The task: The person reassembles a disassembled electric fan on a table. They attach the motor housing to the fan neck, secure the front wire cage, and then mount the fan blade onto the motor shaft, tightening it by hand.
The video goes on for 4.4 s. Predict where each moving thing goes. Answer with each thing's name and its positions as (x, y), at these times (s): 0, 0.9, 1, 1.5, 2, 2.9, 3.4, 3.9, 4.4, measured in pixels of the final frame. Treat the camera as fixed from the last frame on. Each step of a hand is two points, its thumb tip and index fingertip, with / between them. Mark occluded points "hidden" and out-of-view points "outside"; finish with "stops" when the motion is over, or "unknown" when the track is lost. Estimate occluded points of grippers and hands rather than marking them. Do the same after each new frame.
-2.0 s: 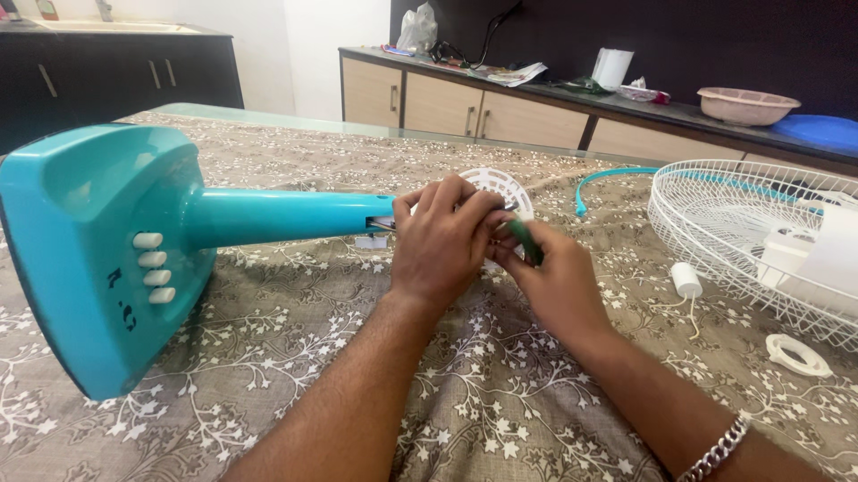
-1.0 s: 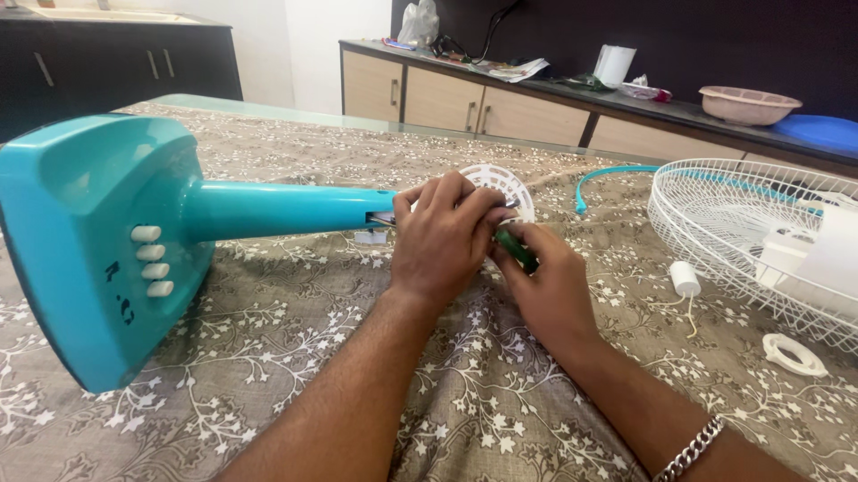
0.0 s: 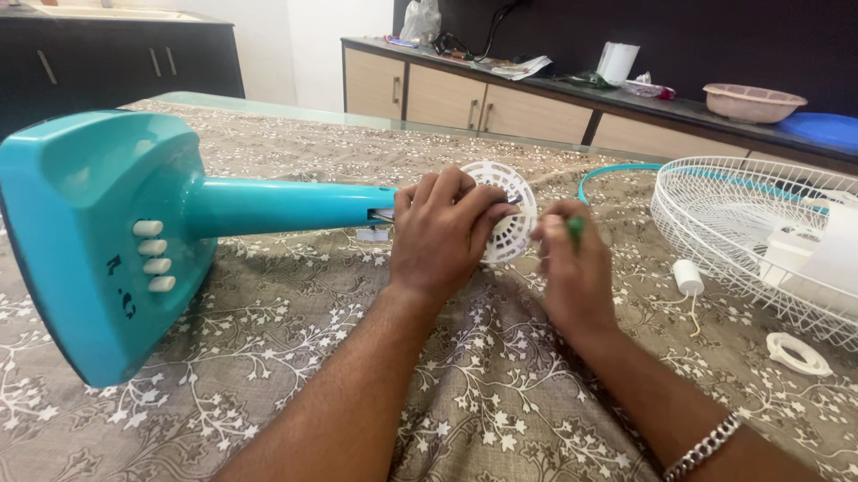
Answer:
green screwdriver: (575, 230) (541, 230) (540, 229) (525, 229) (539, 223) (535, 227) (526, 227) (522, 217) (519, 220)
right hand: (551, 222)/(539, 226) (525, 234)/(540, 223) (527, 232)/(539, 222) (512, 239)/(553, 200) (527, 229)/(547, 209) (522, 236)/(546, 207) (511, 235)/(543, 184) (527, 231)/(531, 183) (515, 232)/(513, 199)

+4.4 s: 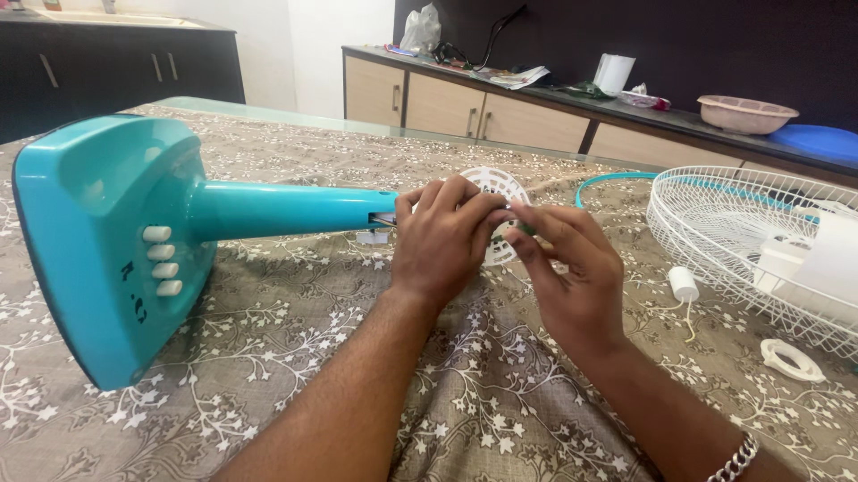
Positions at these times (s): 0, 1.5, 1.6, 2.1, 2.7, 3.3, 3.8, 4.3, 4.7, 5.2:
right hand: (513, 240)/(511, 208) (533, 237)/(537, 185) (525, 238)/(534, 185) (511, 239)/(515, 202) (532, 239)/(536, 192) (518, 236)/(526, 192) (531, 243)/(533, 195) (531, 239)/(531, 198) (527, 246)/(528, 206) (530, 236)/(532, 187)

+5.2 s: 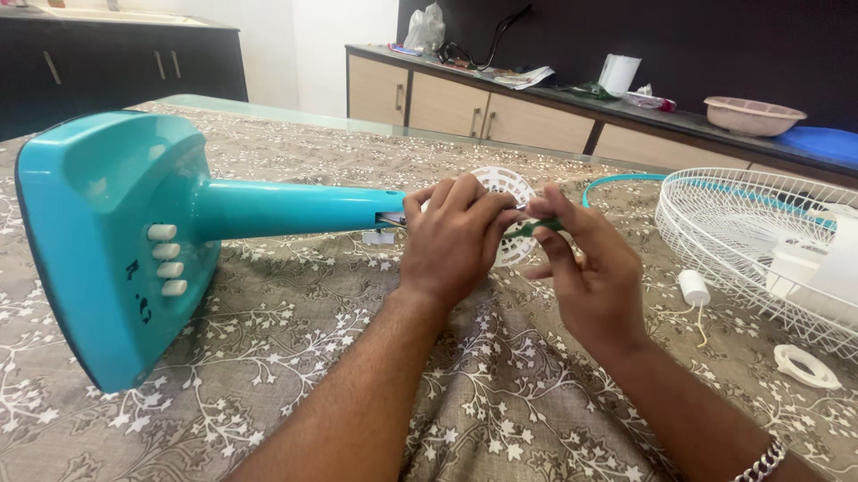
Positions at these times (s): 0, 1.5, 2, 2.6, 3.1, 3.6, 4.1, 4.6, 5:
teal table fan body with motor: (217, 210) (218, 209) (218, 210) (220, 208) (219, 208) (218, 209) (220, 204) (221, 201) (242, 204)
green screwdriver: (528, 229) (535, 235) (536, 232) (537, 232) (527, 235) (526, 235) (533, 239) (555, 218) (559, 281)
left hand: (516, 214)/(508, 205) (515, 213)/(508, 207) (518, 215)/(508, 209) (519, 216)/(509, 208) (517, 215)/(509, 209) (511, 212)/(506, 208) (510, 216)/(507, 209) (509, 241)/(505, 228) (501, 262)/(494, 226)
right hand: (539, 236)/(543, 187) (530, 245)/(540, 219) (544, 235)/(547, 206) (551, 233)/(551, 204) (541, 239)/(532, 222) (527, 250)/(527, 204) (516, 259)/(522, 213) (533, 221)/(513, 232) (528, 242)/(517, 244)

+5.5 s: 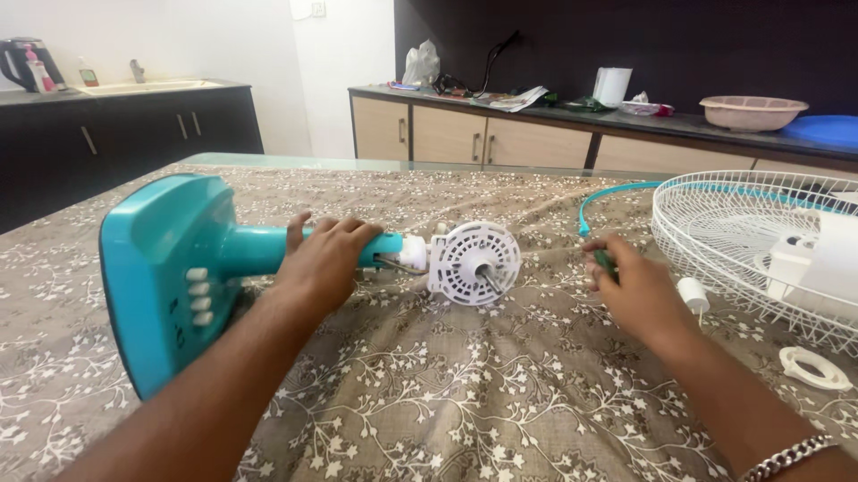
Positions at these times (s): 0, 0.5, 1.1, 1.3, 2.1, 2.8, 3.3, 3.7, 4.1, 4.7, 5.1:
teal table fan body with motor: (239, 250) (241, 246) (243, 245) (241, 245) (255, 243) (239, 254) (237, 241) (247, 235) (263, 233) (248, 231) (240, 227)
green screwdriver: (606, 262) (591, 286) (614, 314) stops
white plastic motor cover: (827, 268) (827, 268) (827, 268) (827, 268) (827, 268) (844, 270) outside (687, 263) (606, 317) (618, 277) (588, 278)
left hand: (329, 269)/(380, 229) (434, 313)/(447, 222) (440, 294)/(447, 225) (444, 294)/(441, 216) (448, 280)/(366, 249) (381, 234)/(385, 251) (386, 235)/(377, 243) (381, 233)/(387, 245) (387, 234)/(398, 260) (398, 240)/(373, 250) (387, 226)/(367, 231)
right hand: (592, 266)/(587, 255) (562, 293)/(570, 269) (531, 316)/(534, 289) (524, 312)/(531, 288) (557, 280)/(543, 291) (822, 275)/(837, 197) outside/(851, 241) (706, 281)/(688, 253) (616, 285)/(630, 267) (676, 281)/(688, 242) (649, 245)/(615, 267)

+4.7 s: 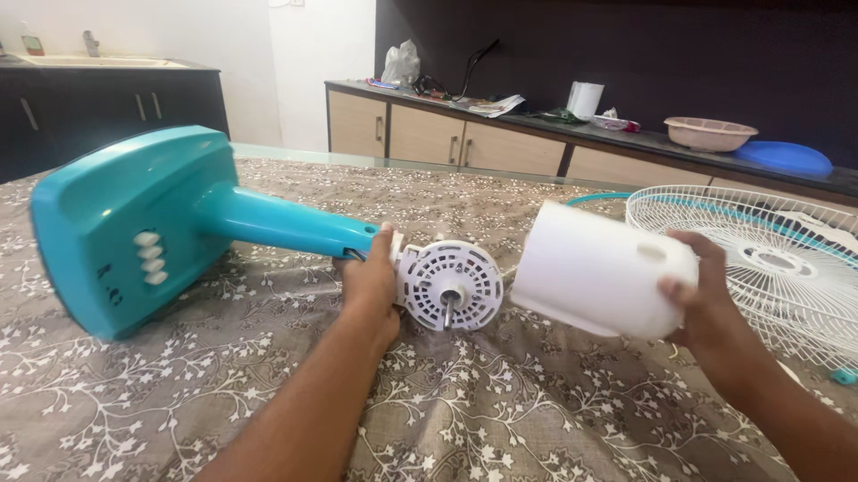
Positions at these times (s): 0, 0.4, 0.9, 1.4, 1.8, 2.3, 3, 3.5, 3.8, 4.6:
teal table fan body with motor: (235, 214) (227, 209) (224, 204) (229, 205) (243, 203) (240, 193) (227, 171) (235, 181) (220, 186) (236, 181)
white plastic motor cover: (603, 273) (574, 274) (559, 280) (573, 278) (546, 247) (494, 238) (466, 252) (471, 249) (456, 241) (453, 260)
left hand: (388, 231)/(361, 241) (378, 216)/(357, 221) (371, 210)/(366, 212) (373, 211)/(366, 215) (372, 202)/(394, 211) (374, 208)/(377, 213) (375, 208)/(352, 216) (372, 211)/(355, 224) (361, 205)/(362, 212) (369, 210)/(364, 218)
right hand: (657, 280)/(668, 244) (634, 244)/(599, 266) (588, 308)/(595, 251) (620, 262)/(620, 238) (607, 218)/(586, 197) (535, 204)/(513, 231) (510, 214)/(499, 221) (504, 215)/(526, 213) (494, 197)/(489, 202) (490, 216)/(480, 232)

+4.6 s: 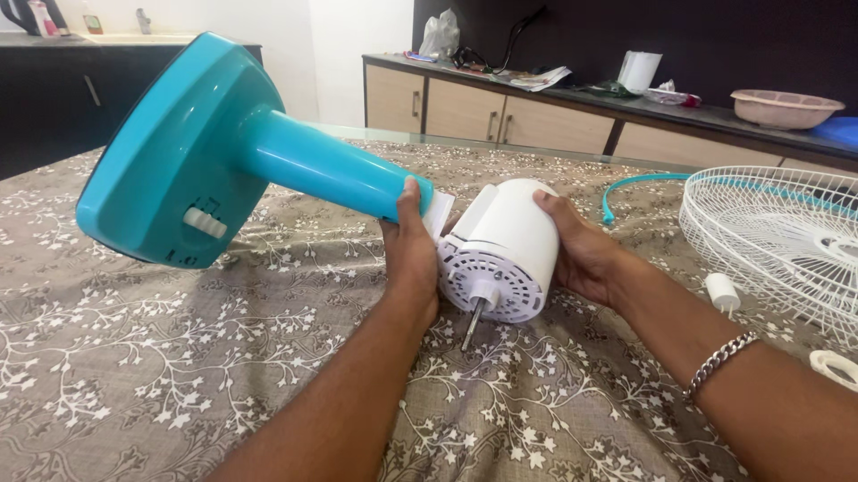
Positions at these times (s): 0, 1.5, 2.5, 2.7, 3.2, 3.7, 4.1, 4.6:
teal table fan body with motor: (276, 147) (255, 207) (264, 203) (254, 203) (237, 191) (242, 183) (236, 183) (232, 175)
white plastic motor cover: (509, 233) (522, 250) (515, 243) (511, 245) stops
left hand: (410, 182)/(402, 192) (446, 212)/(444, 240) (472, 217)/(471, 158) (465, 215)/(462, 163) (467, 200)/(455, 159) (479, 189)/(453, 154) (487, 187)/(452, 161) (488, 181)/(451, 155)
right hand: (537, 192)/(522, 210) (529, 237)/(574, 147) (499, 237)/(545, 176) (496, 238)/(543, 178) (482, 203)/(542, 179) (483, 192)/(543, 174) (493, 190)/(544, 174) (493, 182)/(537, 168)

